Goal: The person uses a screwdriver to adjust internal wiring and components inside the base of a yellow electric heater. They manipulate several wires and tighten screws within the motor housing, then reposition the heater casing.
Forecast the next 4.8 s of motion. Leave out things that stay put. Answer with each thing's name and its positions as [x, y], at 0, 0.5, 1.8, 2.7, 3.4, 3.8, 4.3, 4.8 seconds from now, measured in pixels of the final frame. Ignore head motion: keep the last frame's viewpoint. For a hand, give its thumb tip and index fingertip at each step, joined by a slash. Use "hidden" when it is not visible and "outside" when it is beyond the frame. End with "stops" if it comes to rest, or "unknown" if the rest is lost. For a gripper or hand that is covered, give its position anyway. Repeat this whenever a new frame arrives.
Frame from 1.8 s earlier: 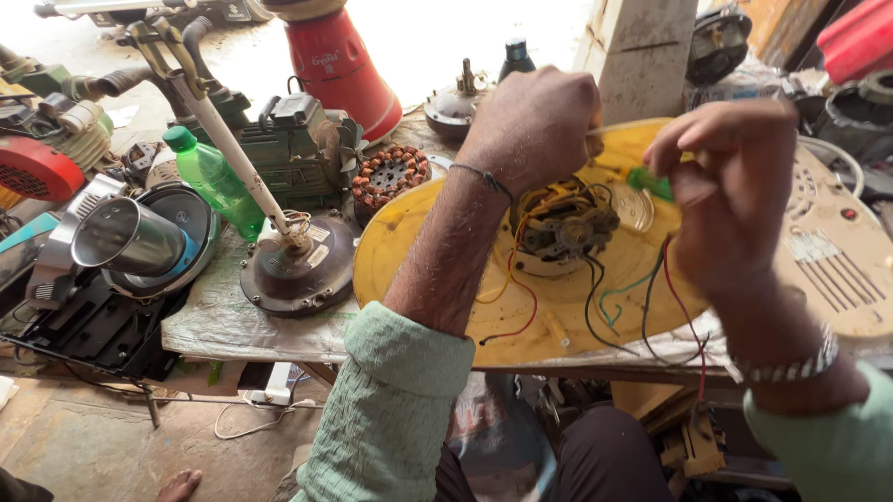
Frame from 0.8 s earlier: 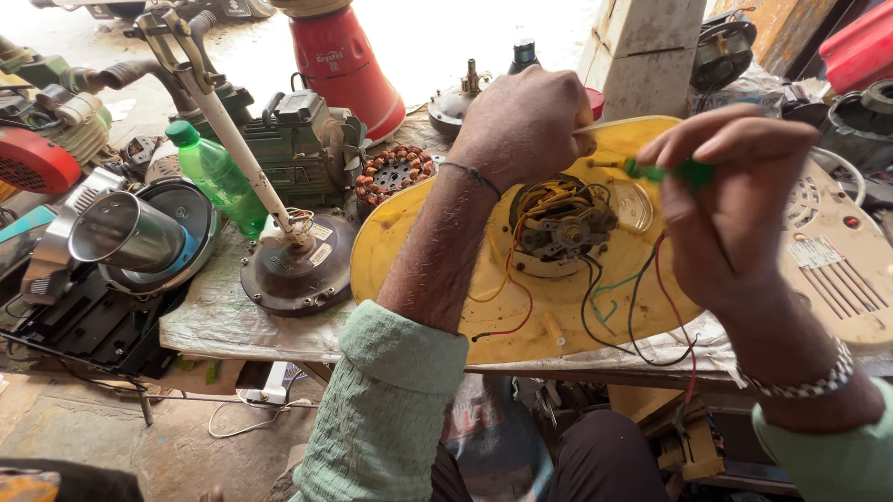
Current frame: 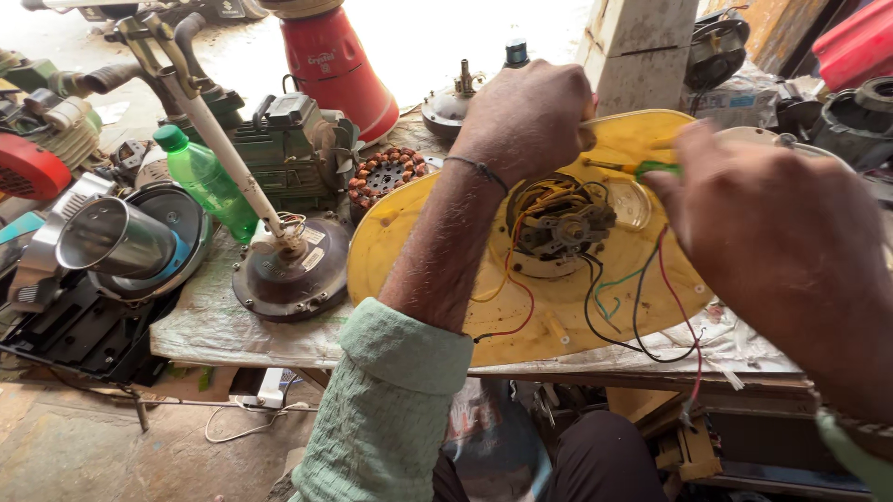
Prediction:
green-handled screwdriver: [647, 169] [639, 166] [647, 235] [652, 258] [655, 244] [665, 248] [668, 260] [660, 253]
left hand: [579, 136]/[573, 127] [573, 133]/[566, 126] [587, 187]/[583, 190] [627, 223]/[636, 231] [629, 224]/[647, 219] [639, 223]/[649, 216] [642, 223]/[646, 211] [627, 224]/[645, 214]
right hand: [666, 190]/[715, 176] [659, 191]/[659, 160] [648, 257]/[671, 250] [643, 280]/[662, 246] [664, 282]/[677, 238] [663, 277]/[676, 239] [663, 273]/[679, 237] [637, 281]/[691, 246]

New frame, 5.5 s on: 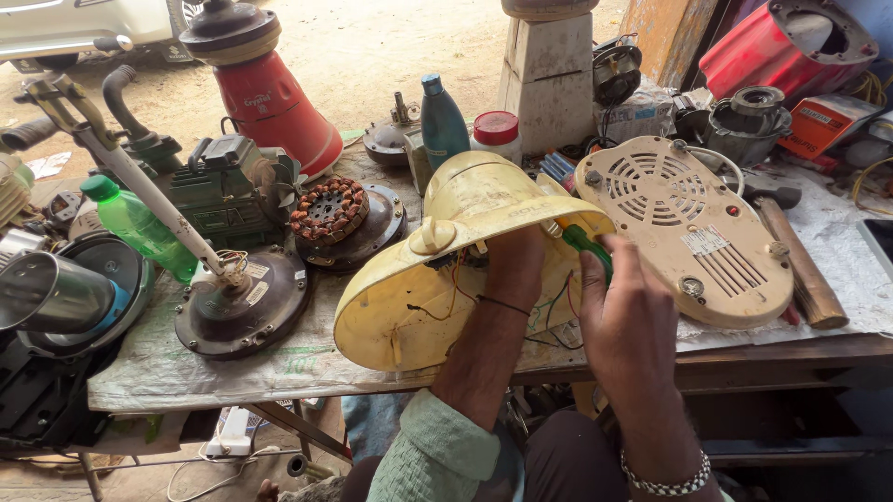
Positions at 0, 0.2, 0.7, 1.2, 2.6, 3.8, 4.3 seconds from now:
green-handled screwdriver: [579, 240] [580, 237] [581, 235] [581, 250] [630, 286] [615, 356] [592, 323]
left hand: [527, 209]/[527, 196] [535, 214]/[535, 203] [545, 203]/[543, 197] [542, 207]/[539, 198] [556, 226]/[555, 232] [336, 328]/[329, 313] [354, 315]/[344, 289]
right hand: [584, 256]/[606, 227] [590, 262]/[598, 232] [591, 264]/[591, 234] [588, 282]/[576, 263] [656, 318]/[679, 305] [600, 377]/[623, 376] [627, 356]/[607, 354]

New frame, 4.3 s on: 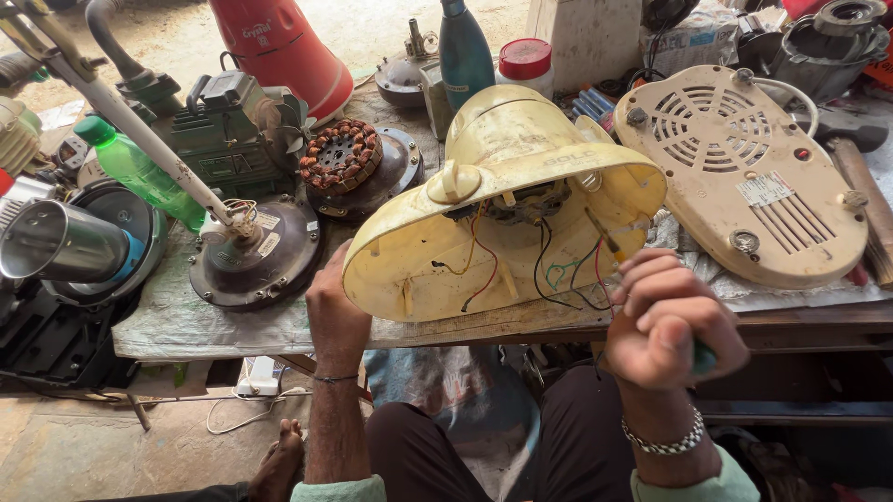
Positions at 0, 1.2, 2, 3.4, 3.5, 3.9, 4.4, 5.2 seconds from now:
green-handled screwdriver: [639, 283] [629, 276] [599, 247] [583, 260] stops
left hand: [372, 270]/[360, 242] [577, 183]/[576, 167] [554, 210]/[537, 180] [570, 246]/[534, 172] stops
right hand: [682, 322]/[652, 317] [620, 292]/[639, 279] [592, 267]/[609, 252] [582, 275]/[596, 261] [580, 274]/[593, 260] [581, 277]/[593, 262] [578, 281]/[591, 263] [575, 281]/[590, 264]

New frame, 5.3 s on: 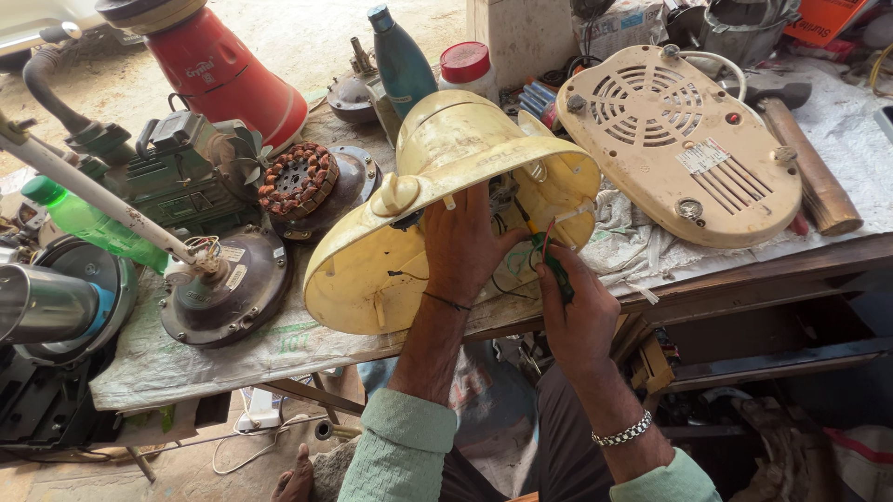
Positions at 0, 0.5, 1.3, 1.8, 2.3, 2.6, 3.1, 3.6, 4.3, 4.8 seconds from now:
left hand: [529, 236]/[485, 168] [529, 235]/[486, 168] [538, 239]/[516, 212] [538, 267]/[525, 254] [529, 239]/[517, 236] [515, 252]/[518, 222] [543, 270]/[545, 277] [545, 229]/[551, 239] [554, 223]/[564, 229] [547, 220]/[553, 218]
right hand: [541, 266]/[551, 248] [550, 270]/[563, 250] [564, 260]/[569, 244] [557, 266]/[557, 243] [561, 262]/[564, 240] [560, 257]/[565, 240] [555, 260]/[558, 243] [546, 268]/[569, 244] [566, 264]/[585, 254] [560, 274]/[574, 250]

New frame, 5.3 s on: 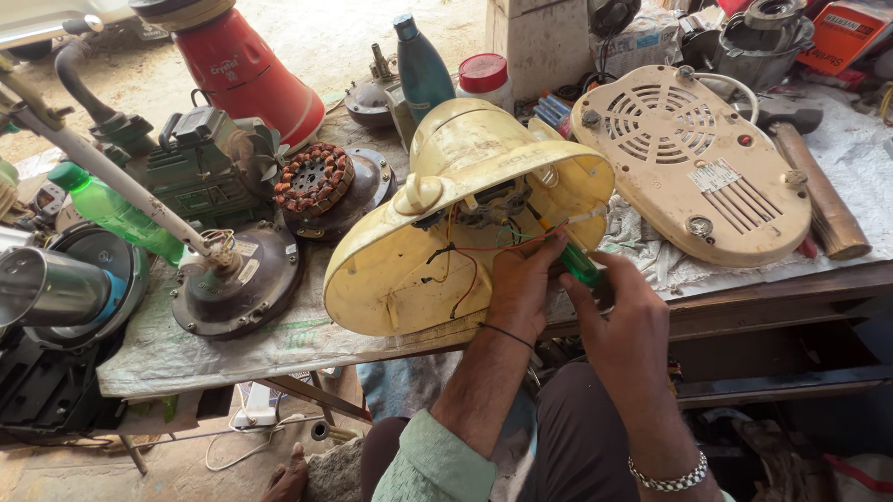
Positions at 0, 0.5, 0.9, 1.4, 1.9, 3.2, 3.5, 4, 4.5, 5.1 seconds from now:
left hand: [559, 236]/[567, 235] [570, 240]/[573, 239] [570, 240]/[571, 240] [572, 246]/[569, 238] [570, 246]/[573, 237] [565, 243]/[571, 239] [570, 247]/[566, 237] [557, 251]/[549, 235] stops
right hand: [573, 277]/[589, 261] [572, 285]/[588, 265] [573, 279]/[580, 255] [577, 278]/[591, 263] [576, 282]/[584, 264] [580, 287]/[582, 275] [571, 298]/[557, 277] [569, 290]/[580, 258] stops

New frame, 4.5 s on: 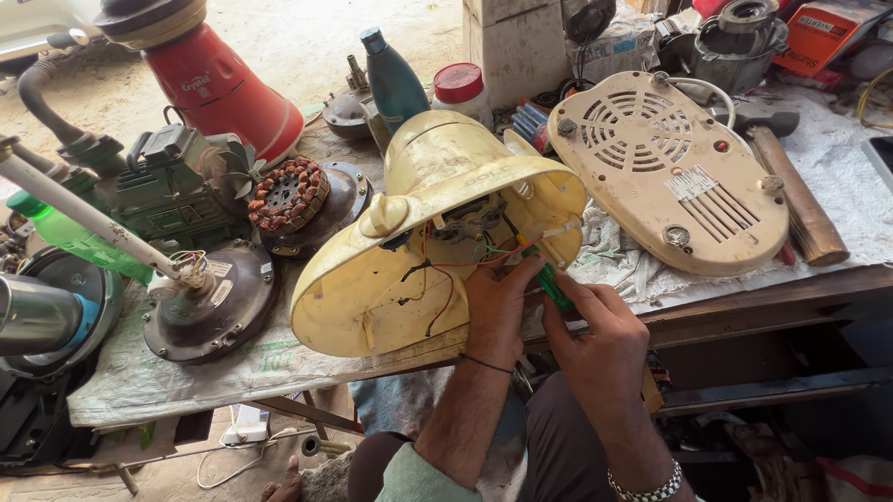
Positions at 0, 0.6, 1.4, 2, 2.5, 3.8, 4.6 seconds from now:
left hand: [538, 257]/[532, 244] [540, 259]/[535, 246] [540, 257]/[541, 250] [551, 258]/[546, 246] [548, 263]/[540, 242] [549, 260]/[545, 239] [550, 259]/[550, 245]

